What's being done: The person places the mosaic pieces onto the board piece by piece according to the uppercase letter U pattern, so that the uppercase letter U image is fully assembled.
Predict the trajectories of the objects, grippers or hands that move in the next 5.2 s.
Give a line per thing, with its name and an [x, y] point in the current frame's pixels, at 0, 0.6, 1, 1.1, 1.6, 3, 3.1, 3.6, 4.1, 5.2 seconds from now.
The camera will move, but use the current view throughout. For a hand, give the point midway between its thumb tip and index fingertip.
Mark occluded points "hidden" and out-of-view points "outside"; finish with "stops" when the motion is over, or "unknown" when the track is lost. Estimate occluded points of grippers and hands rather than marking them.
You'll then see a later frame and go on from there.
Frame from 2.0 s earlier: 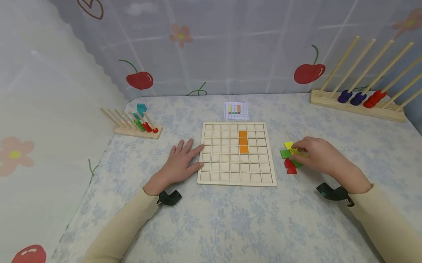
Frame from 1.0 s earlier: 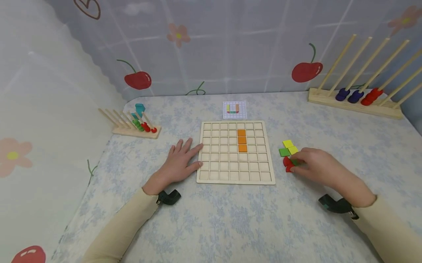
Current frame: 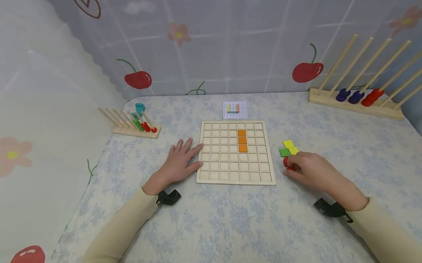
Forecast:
red quarter-circle mosaic piece: [291, 168] [289, 172] [289, 172] [289, 170] [290, 170] [286, 171] [286, 170] [276, 163] [259, 159] [244, 156]
right hand: [289, 173] [289, 176] [289, 173] [289, 172] [291, 176] [288, 173] [289, 173] [278, 168] [262, 163] [249, 161]

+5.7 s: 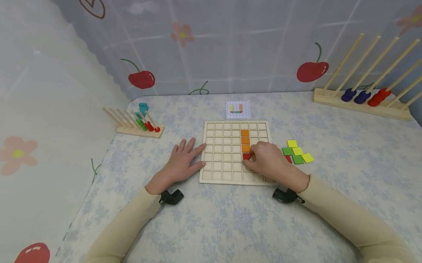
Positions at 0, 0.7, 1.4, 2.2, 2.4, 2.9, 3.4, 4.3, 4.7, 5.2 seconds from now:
right hand: [251, 161] [254, 161] [251, 159] [252, 158] [252, 158] [254, 157] [270, 155] [295, 158] [297, 157] [299, 160]

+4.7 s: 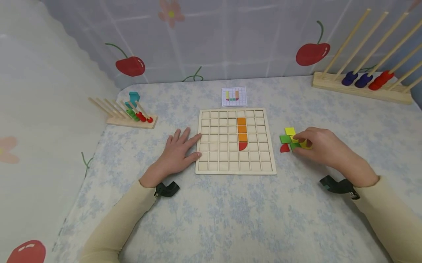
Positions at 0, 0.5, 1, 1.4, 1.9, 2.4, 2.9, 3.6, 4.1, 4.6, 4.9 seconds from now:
green square mosaic piece: [295, 145] [296, 147] [295, 147] [294, 151] [293, 150] [294, 150] [271, 146] [237, 147] [233, 146] stops
right hand: [295, 147] [297, 150] [297, 150] [295, 154] [293, 154] [294, 154] [271, 149] [239, 150] [234, 148] stops

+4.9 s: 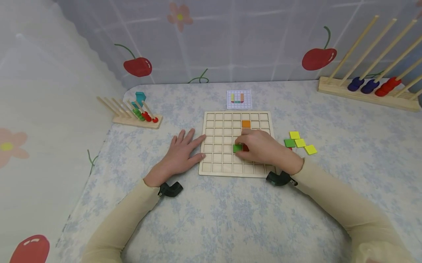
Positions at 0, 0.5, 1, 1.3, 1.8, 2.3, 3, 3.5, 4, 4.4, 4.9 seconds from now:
right hand: [238, 151] [242, 150] [270, 146] [282, 146] [290, 144] stops

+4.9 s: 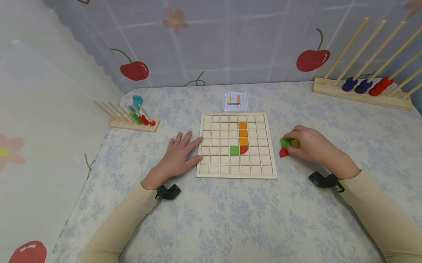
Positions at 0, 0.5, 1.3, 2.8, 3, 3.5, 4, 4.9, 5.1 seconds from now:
green square mosaic piece: [286, 142] [285, 142] [272, 140] [225, 149] stops
right hand: [287, 145] [287, 144] [273, 142] [228, 151] [227, 152] [227, 153] [228, 153] [229, 149] [238, 143]

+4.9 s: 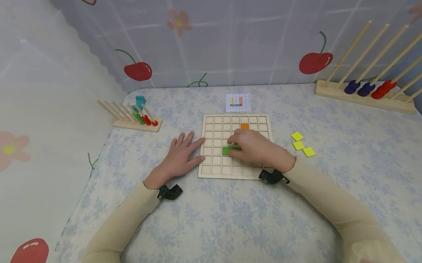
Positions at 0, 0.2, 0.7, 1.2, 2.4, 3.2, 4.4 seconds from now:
right hand: [231, 149] [240, 144] [271, 138] [285, 143] [286, 157] stops

